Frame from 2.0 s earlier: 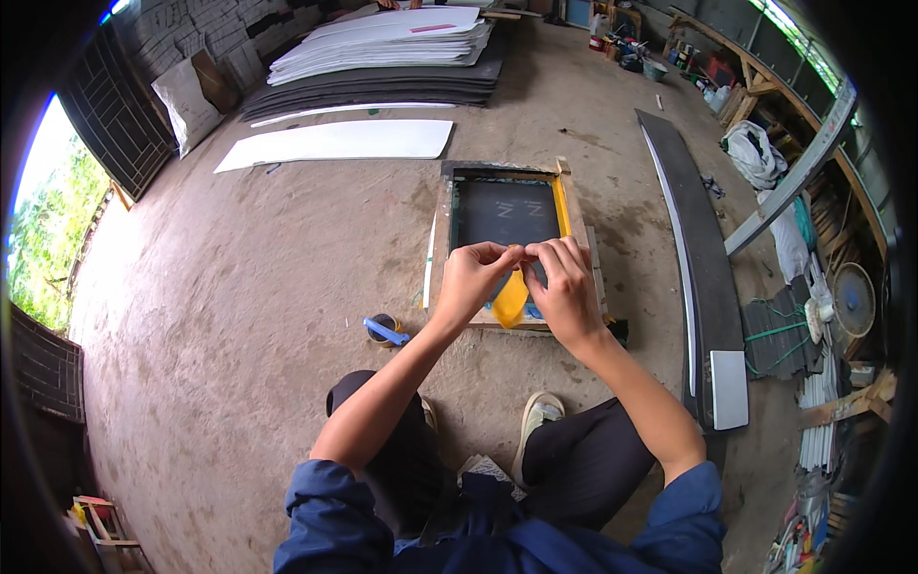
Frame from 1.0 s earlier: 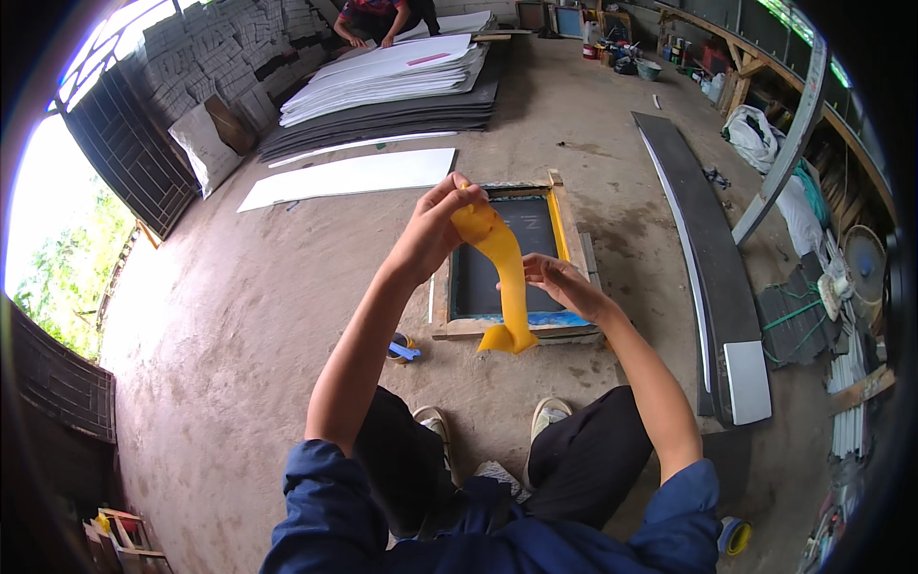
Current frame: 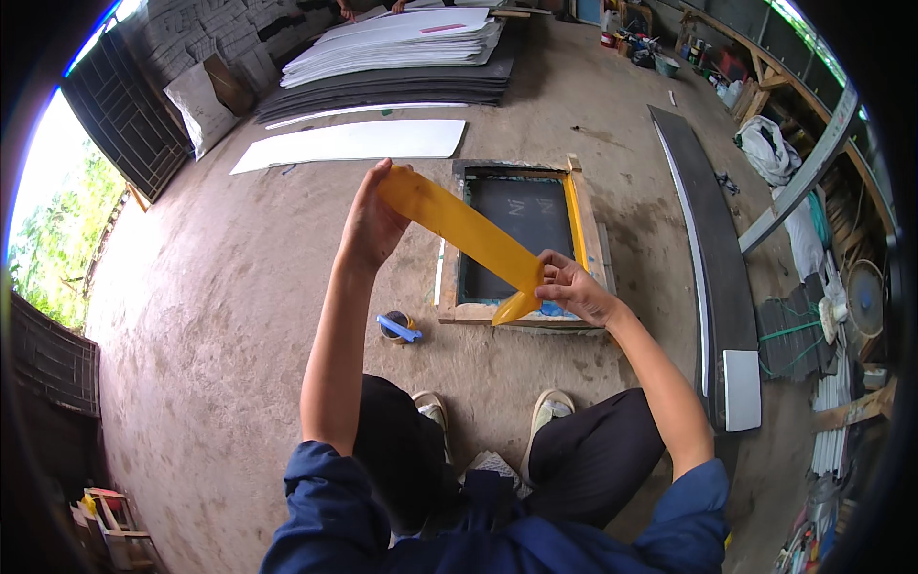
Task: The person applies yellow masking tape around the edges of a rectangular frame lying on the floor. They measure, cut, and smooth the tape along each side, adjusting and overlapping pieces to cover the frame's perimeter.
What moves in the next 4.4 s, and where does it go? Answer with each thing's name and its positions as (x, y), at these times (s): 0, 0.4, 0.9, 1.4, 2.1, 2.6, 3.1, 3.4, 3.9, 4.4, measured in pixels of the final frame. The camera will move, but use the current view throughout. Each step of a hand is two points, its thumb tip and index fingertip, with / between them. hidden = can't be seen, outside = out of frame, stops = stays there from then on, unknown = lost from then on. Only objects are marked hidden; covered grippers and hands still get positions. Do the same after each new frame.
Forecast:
strip of yellow tape: (482, 241) (479, 253) (485, 239) (500, 248) (518, 250) (520, 248) (519, 249) (520, 252) (528, 235) (522, 297)
left hand: (379, 163)/(401, 165) (388, 170)/(411, 173) (388, 171)/(399, 170) (408, 203)/(404, 211) (427, 225)/(424, 220) (429, 221)/(426, 217) (430, 224)/(430, 215) (430, 227)/(430, 217) (429, 222)/(423, 217) (441, 287)/(438, 282)
right hand: (535, 296)/(531, 269) (545, 307)/(538, 288) (544, 290)/(547, 270) (586, 278)/(587, 271) (609, 262)/(612, 255) (611, 264)/(615, 257) (614, 267)/(618, 263) (615, 270)/(618, 266) (622, 256)/(626, 250) (605, 290)/(607, 286)

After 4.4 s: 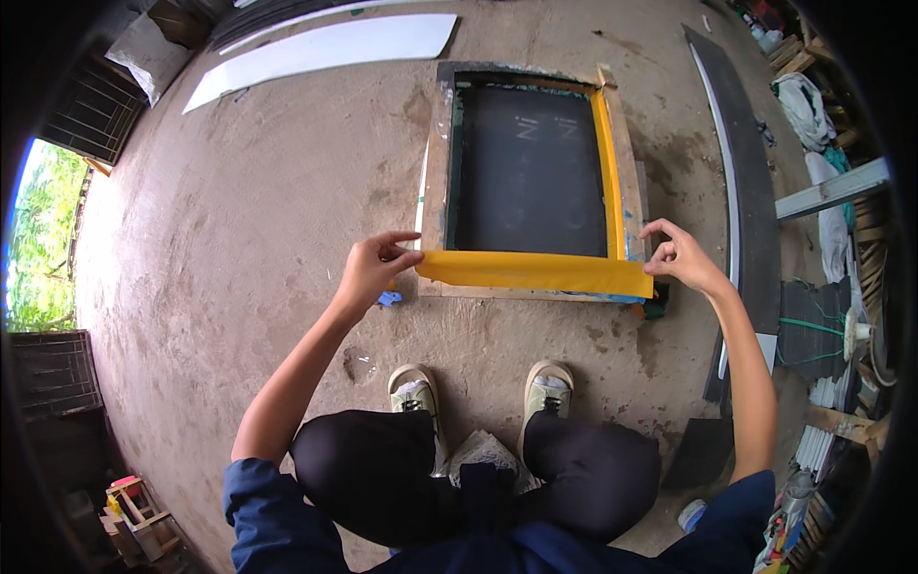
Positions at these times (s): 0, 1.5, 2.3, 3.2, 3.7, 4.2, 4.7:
left hand: (420, 254)/(417, 243) (440, 272)/(435, 268) (439, 270)/(438, 267) (443, 264)/(439, 260) stops
right hand: (646, 268)/(648, 262) (625, 275)/(623, 273) (618, 269)/(616, 268) stops

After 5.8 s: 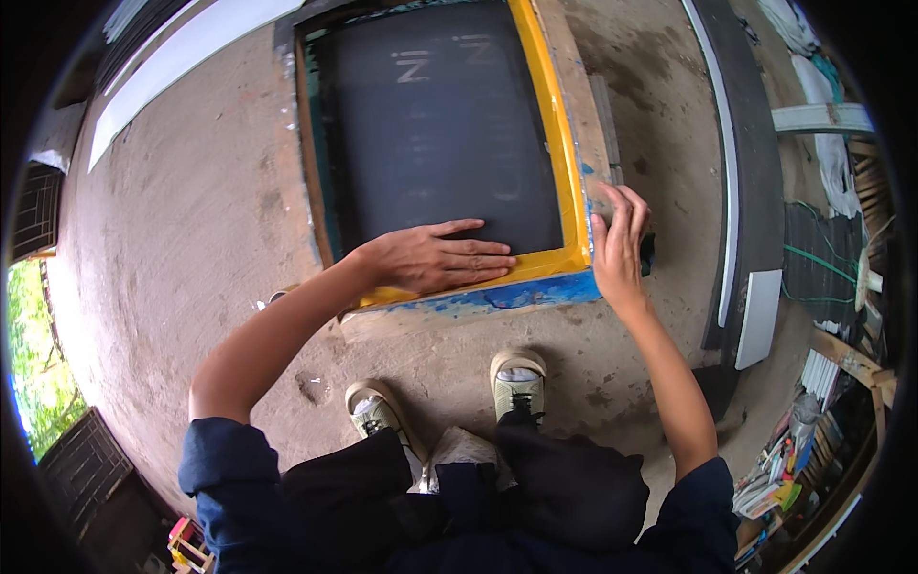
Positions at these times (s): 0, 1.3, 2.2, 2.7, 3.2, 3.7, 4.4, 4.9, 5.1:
strip of yellow tape: (473, 277) (529, 270) (455, 272) (460, 279) (455, 275) stops
left hand: (459, 287)/(507, 275) (531, 270)/(569, 271) (318, 234)/(283, 201) (321, 251)/(295, 231) (344, 272)/(340, 262) (341, 274)/(336, 262) (356, 274)/(332, 262) (339, 278)/(330, 273) (340, 282)/(331, 285)
right hand: (595, 218)/(605, 188) (589, 214)/(598, 183) (529, 259)/(540, 199) (498, 276)/(503, 217) (492, 273)/(497, 218) (485, 268)/(490, 218) (484, 270)/(489, 220) (496, 268)/(491, 217) (497, 267)/(491, 217)

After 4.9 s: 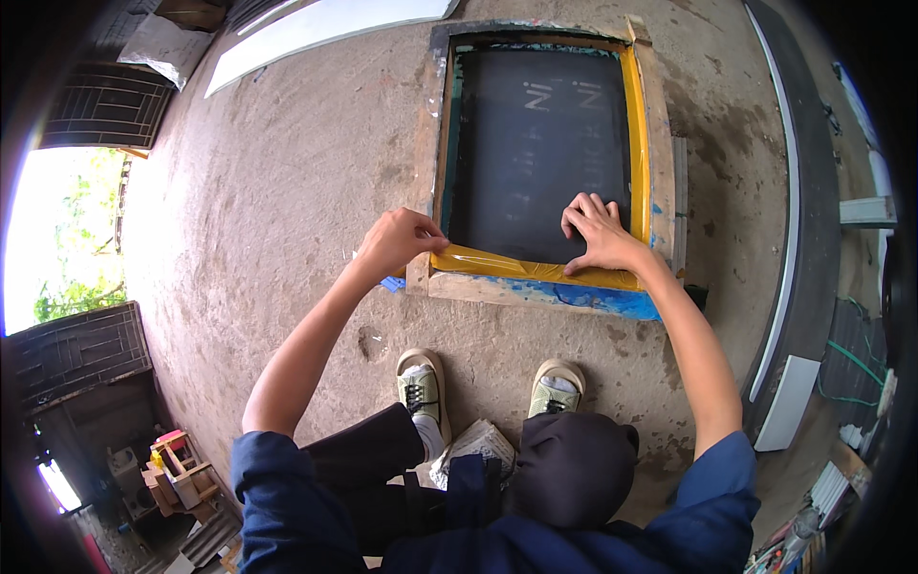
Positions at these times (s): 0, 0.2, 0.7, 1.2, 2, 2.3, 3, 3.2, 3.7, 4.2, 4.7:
strip of yellow tape: (531, 270) (530, 270) (529, 270) (528, 269) (534, 270) (538, 270) (540, 271) (541, 271) (541, 271) (504, 272) (506, 276)
left hand: (441, 244)/(433, 240) (440, 248)/(431, 249) (433, 253)/(424, 254) (429, 257)/(418, 257) (435, 259)/(430, 251) (425, 261)/(432, 253) (439, 253)/(436, 245) (440, 250)/(439, 244) (440, 247)/(435, 237) (423, 240)/(414, 225) (429, 238)/(419, 224)
right hand: (568, 280)/(575, 236) (569, 279)/(575, 236) (570, 278)/(576, 235) (569, 279)/(576, 235) (570, 278)/(576, 234) (571, 279)/(577, 235) (570, 279)/(577, 234) (570, 280)/(577, 235) (565, 280)/(578, 237) (473, 259)/(482, 224) (483, 265)/(487, 229)

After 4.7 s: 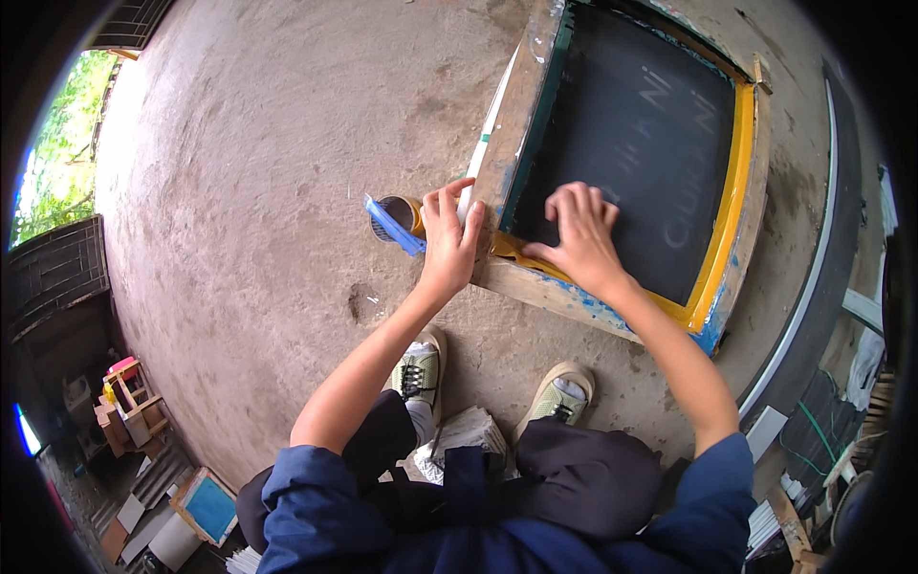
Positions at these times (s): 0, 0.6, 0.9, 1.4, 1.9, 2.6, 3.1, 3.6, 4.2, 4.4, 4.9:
strip of yellow tape: (559, 273) (553, 268) (598, 280) (589, 278) (604, 283) (579, 275) (572, 275) (553, 268) (573, 272) (610, 287) (596, 283)
right hand: (533, 251)/(553, 213) (525, 235)/(538, 201) (657, 286)/(669, 279) (612, 302)/(618, 296) (535, 272)/(547, 272) (565, 260)/(581, 234) (535, 261)/(553, 213) (529, 249)/(543, 208) (572, 266)/(576, 265) (551, 285)/(563, 285) (477, 265)/(489, 265)

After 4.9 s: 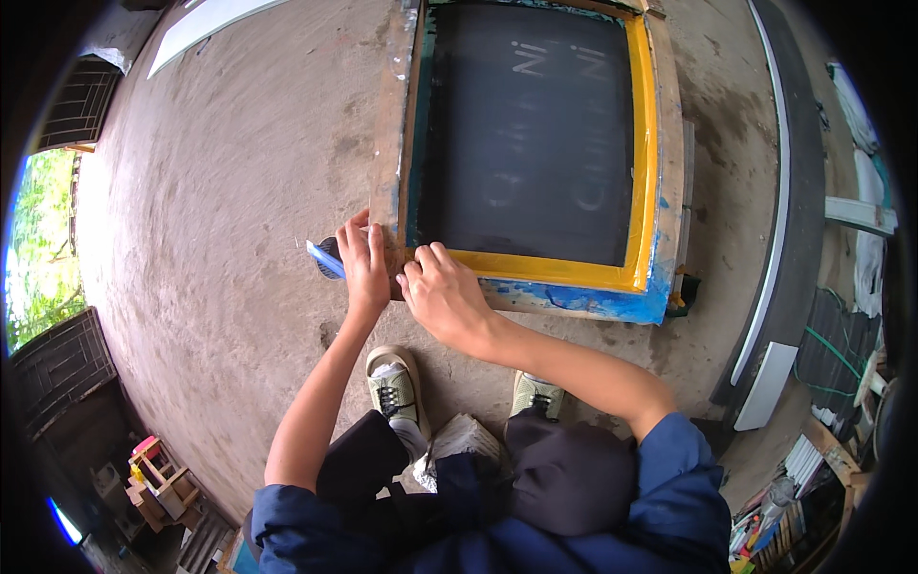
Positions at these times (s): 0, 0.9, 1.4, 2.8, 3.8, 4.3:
strip of yellow tape: (525, 268) (513, 270) (520, 267) (520, 265) (542, 277) (567, 281)
left hand: (372, 225)/(365, 214) (378, 226)/(372, 217) (388, 227)/(380, 215) (415, 235)/(436, 207) (548, 287)/(593, 282) (566, 288)/(605, 281)
right hand: (402, 282)/(417, 279) (479, 261)/(501, 213) (530, 278)/(553, 219) (597, 261)/(611, 228) (648, 247)/(668, 215) (649, 247)/(668, 214)

